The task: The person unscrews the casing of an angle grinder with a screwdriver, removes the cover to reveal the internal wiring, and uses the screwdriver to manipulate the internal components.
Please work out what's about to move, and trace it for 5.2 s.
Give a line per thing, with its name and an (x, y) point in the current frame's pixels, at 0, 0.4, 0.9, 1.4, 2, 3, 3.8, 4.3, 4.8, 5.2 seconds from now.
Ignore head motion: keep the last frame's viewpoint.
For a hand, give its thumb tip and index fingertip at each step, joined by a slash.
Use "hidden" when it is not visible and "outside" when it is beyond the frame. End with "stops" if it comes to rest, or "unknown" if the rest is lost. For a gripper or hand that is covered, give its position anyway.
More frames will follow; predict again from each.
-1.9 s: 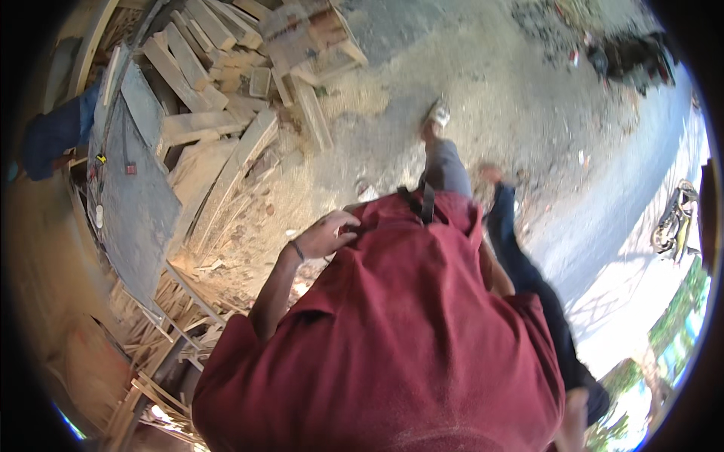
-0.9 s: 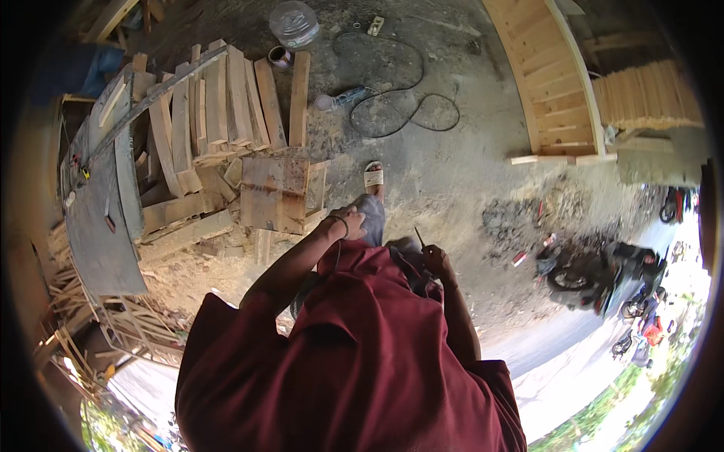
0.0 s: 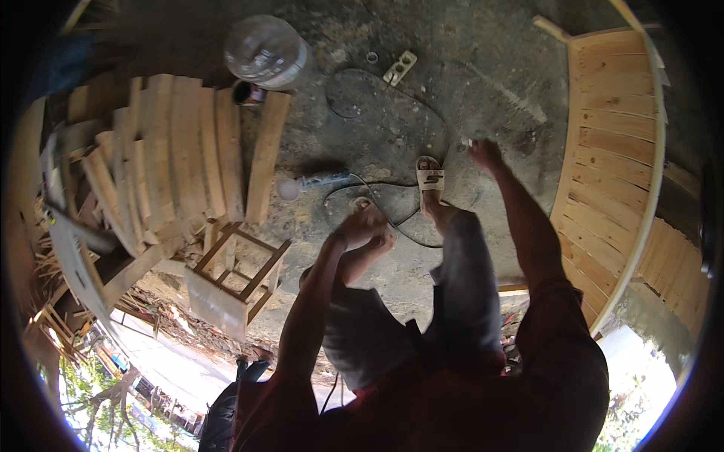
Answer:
red-handled screwdriver: (471, 144) (424, 62) (416, 68) (408, 75) hidden (400, 75) (403, 68) (425, 83) (378, 150) (369, 174)
white plug with black cord: (393, 76) hidden hidden hidden hidden hidden (402, 52) (386, 126) stops
cream power strip: (400, 68) (405, 61) (389, 85) (397, 83) (406, 81) (394, 80) (400, 75) stops
left hand: (384, 226)/(381, 222) (402, 81)/(396, 70) (406, 75)/(395, 68) (404, 84)/(399, 75) (402, 84)/(397, 79) (399, 79)/(385, 72) (403, 62)/(390, 54) (342, 193)/(334, 188) (301, 172)/(300, 187) (289, 178)/(300, 167)
right hand: (468, 150)/(471, 149) (423, 65)/(419, 55) (403, 73)/(394, 61) (404, 84)/(400, 69) (405, 85)/(401, 68) (403, 86)/(404, 68) (406, 82)/(407, 64) (430, 88)/(424, 79) (382, 156)/(381, 150) (375, 177)/(368, 173)

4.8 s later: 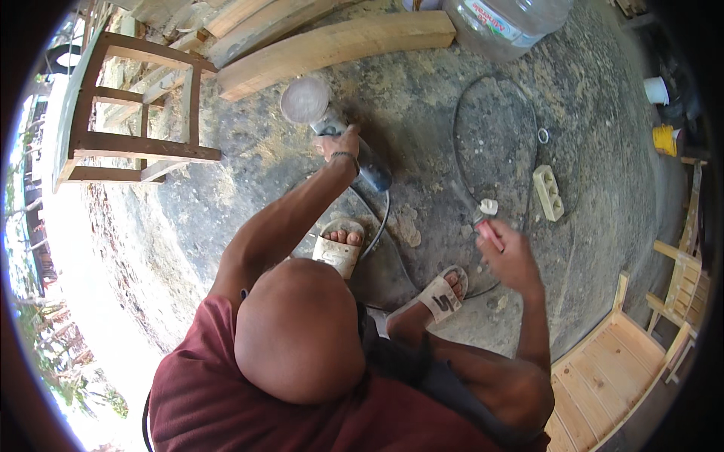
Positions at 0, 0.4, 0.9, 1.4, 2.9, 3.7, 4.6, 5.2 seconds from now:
red-handled screwdriver: (484, 228) (441, 239) (424, 254) (420, 259) (421, 248) (421, 233) (418, 234) (426, 247)
blue angle grinder: (339, 136) (362, 119) (351, 124) (349, 125) (346, 134) (342, 127) (335, 119) (346, 128)
left hand: (347, 123)/(322, 136) (351, 96)/(378, 108) (339, 101)/(371, 110) (340, 103)/(369, 113) (344, 115)/(363, 126) (338, 105)/(356, 115) (327, 94)/(350, 108) (340, 101)/(364, 115)
right hand: (481, 242)/(482, 232) (445, 253)/(438, 236) (434, 263)/(420, 247) (433, 256)/(407, 259) (419, 258)/(421, 248) (423, 254)/(426, 232) (427, 255)/(429, 234) (437, 247)/(425, 241)

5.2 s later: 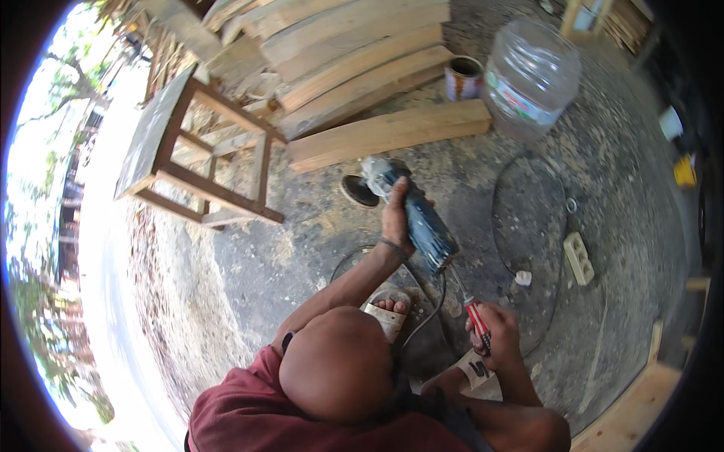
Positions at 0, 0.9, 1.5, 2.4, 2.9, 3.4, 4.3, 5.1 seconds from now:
red-handled screwdriver: (472, 310) (474, 305) (464, 313) (463, 332) (463, 341) (464, 344) (472, 353) (464, 340)
blue angle grinder: (405, 203) (399, 197) (398, 196) (416, 207) (422, 215) (427, 221) (430, 219) (432, 211)
blue grinder rear cover: (434, 242) (422, 237) (423, 239) (434, 258) (440, 267) (443, 273) (444, 278) (449, 271)
left hand: (402, 178)/(421, 192) (388, 169)/(413, 183) (389, 169)/(412, 183) (411, 185)/(430, 198) (424, 195)/(437, 207) (430, 200)/(440, 211) (432, 204)/(444, 216) (426, 190)/(445, 204)
right hand: (482, 309)/(471, 305) (496, 303)/(464, 306) (475, 310)/(453, 310) (458, 316)/(447, 319) (455, 320)/(453, 322) (455, 319)/(447, 324) (446, 327)/(451, 315) (457, 300)/(452, 285)

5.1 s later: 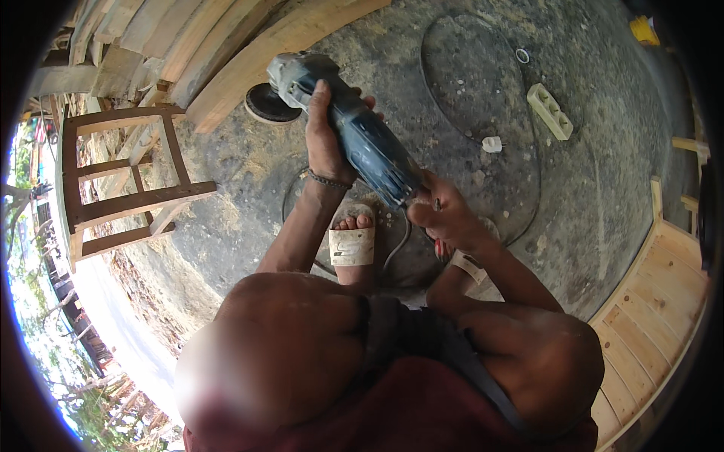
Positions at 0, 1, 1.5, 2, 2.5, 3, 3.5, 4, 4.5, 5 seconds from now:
red-handled screwdriver: (440, 243) (445, 249) (452, 249) (424, 209) (447, 253) (451, 255) (451, 253) (451, 218) (449, 183) (449, 183)
blue angle grinder: (336, 106) (317, 116) (323, 119) (328, 123) (334, 125) (337, 125) (336, 126) (339, 126) (319, 116) (301, 118)
blue grinder rear cover: (387, 166) (362, 166) (370, 173) (377, 174) (384, 178) (386, 182) (385, 183) (387, 180) (388, 178) (403, 222)
left hand: (315, 85)/(351, 91) (288, 92)/(331, 93) (298, 94)/(338, 98) (307, 99)/(330, 99) (321, 102)/(342, 105) (322, 104)/(343, 105) (321, 103)/(343, 107) (324, 105)/(345, 106) (307, 100)/(330, 103) (271, 105)/(312, 100)
right hand: (409, 198)/(401, 181) (414, 219)/(399, 231) (417, 224)/(406, 240) (415, 223)/(419, 224) (409, 227)/(409, 233) (407, 231)/(407, 226) (409, 229)/(410, 226) (432, 176)/(440, 167) (398, 198)/(398, 179) (432, 223)/(397, 222)

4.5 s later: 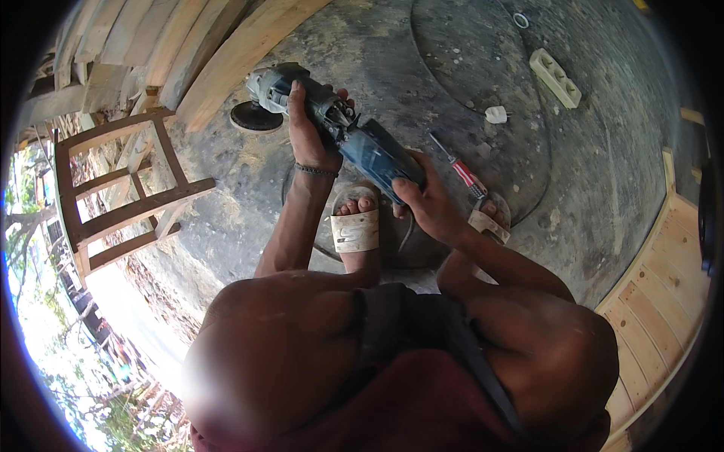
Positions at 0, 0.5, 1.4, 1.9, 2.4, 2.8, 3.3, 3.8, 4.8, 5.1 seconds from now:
blue angle grinder: (305, 99) (286, 105) (298, 96) (338, 100) (350, 100) (332, 108) (340, 101) (356, 105) stops
blue grinder rear cover: (382, 158) (405, 205) (421, 194) (412, 223) stops
left hand: (291, 84)/(317, 84) (253, 95)/(297, 84) (280, 89)/(326, 81) (331, 93)/(358, 93) (341, 100)/(373, 96) (311, 104)/(340, 93) (329, 104)/(357, 92) (347, 110)/(376, 99) (352, 112)/(382, 106) (351, 113)/(382, 106)
right hand: (396, 179)/(397, 158) (435, 203)/(400, 203) (447, 196)/(422, 184) (448, 150)/(447, 141) (425, 117)/(423, 109) (503, 129)/(504, 122) (425, 140)/(426, 132) (416, 138)/(420, 130) (426, 148)/(426, 136) (420, 149)/(419, 137)

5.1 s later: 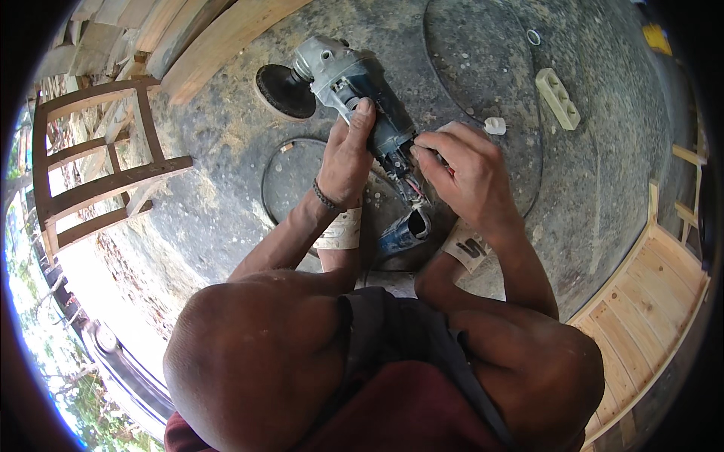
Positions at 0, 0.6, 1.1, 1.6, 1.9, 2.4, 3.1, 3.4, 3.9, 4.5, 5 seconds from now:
left hand: (353, 102)/(386, 99) (357, 102)/(393, 103) (359, 104)/(394, 107) (358, 104)/(395, 111) (358, 104)/(395, 109) (360, 105)/(394, 109) (359, 105)/(395, 111) (359, 104)/(394, 110) (362, 106)/(396, 110) (361, 103)/(397, 110) (368, 108)/(392, 106)
right hand: (423, 151)/(425, 138) (426, 147)/(428, 144) (425, 149)/(427, 144) (423, 157)/(424, 147) (423, 159)/(423, 149) (424, 159)/(426, 150) (426, 172)/(417, 154) (434, 171)/(425, 156) (419, 161)/(424, 149) (429, 161)/(429, 149) (426, 160)/(429, 151)

